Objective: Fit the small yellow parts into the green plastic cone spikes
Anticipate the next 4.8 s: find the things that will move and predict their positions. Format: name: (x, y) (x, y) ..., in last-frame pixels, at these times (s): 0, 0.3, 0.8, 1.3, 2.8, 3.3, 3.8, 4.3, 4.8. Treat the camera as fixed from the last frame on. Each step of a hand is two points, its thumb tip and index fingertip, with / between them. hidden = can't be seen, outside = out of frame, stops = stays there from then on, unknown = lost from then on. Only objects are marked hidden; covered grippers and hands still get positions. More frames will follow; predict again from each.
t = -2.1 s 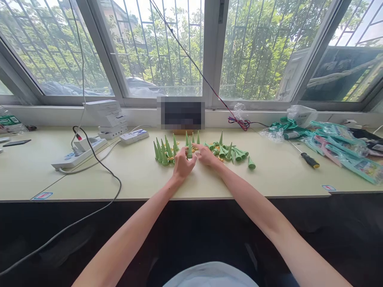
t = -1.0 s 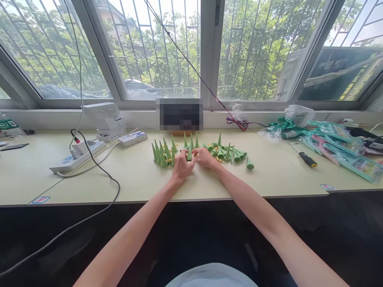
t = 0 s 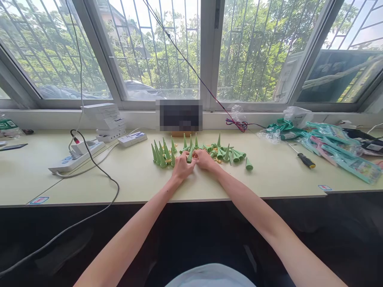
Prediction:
left hand: (194, 159)/(191, 155) (194, 159)/(191, 155) (191, 157)/(192, 154) (190, 153)/(192, 156) (190, 152)/(191, 157) (189, 152)/(190, 156) (188, 152)/(190, 156) (190, 152)/(189, 157) (194, 155)/(189, 159)
right hand: (194, 159)/(193, 159) (193, 158)/(193, 159) (194, 151)/(194, 152) (194, 149)/(194, 150) (193, 151)/(195, 154) (194, 152)/(194, 154) (193, 153)/(195, 156) (192, 155)/(196, 158) (193, 156)/(196, 159)

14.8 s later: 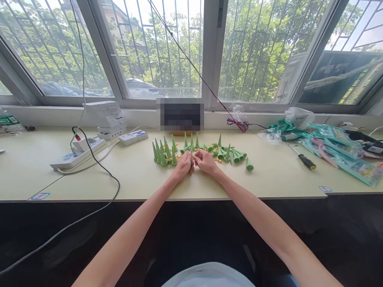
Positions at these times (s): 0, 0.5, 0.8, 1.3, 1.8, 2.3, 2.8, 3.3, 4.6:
left hand: (193, 152)/(191, 159) (193, 152)/(192, 160) (194, 152)/(193, 160) (197, 156)/(195, 158) (201, 161)/(195, 158) stops

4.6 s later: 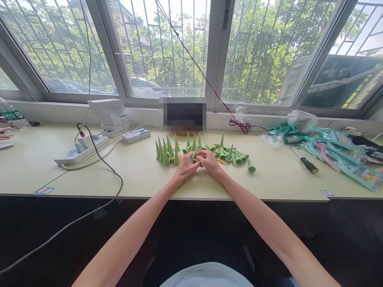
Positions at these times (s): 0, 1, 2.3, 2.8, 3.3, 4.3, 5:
right hand: (196, 157)/(196, 158) (197, 158)/(197, 159) (198, 157)/(198, 153) (198, 155)/(198, 153) (198, 155)/(199, 150) (196, 155)/(196, 153) (195, 155)/(196, 153)

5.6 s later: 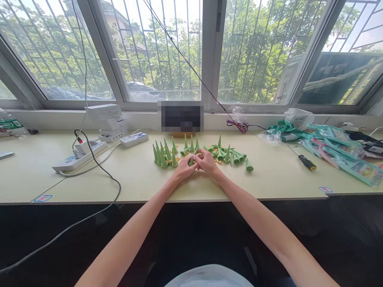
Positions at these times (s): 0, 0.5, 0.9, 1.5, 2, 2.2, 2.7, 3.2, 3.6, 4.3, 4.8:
left hand: (199, 163)/(199, 166) (199, 162)/(198, 163) (199, 163)/(198, 165) (199, 164)/(198, 165) (199, 161)/(198, 163) (199, 159)/(196, 162) (197, 158)/(192, 160) (193, 164)/(193, 163) (193, 165)/(194, 164) (194, 164)/(197, 162) (193, 164)/(197, 162)

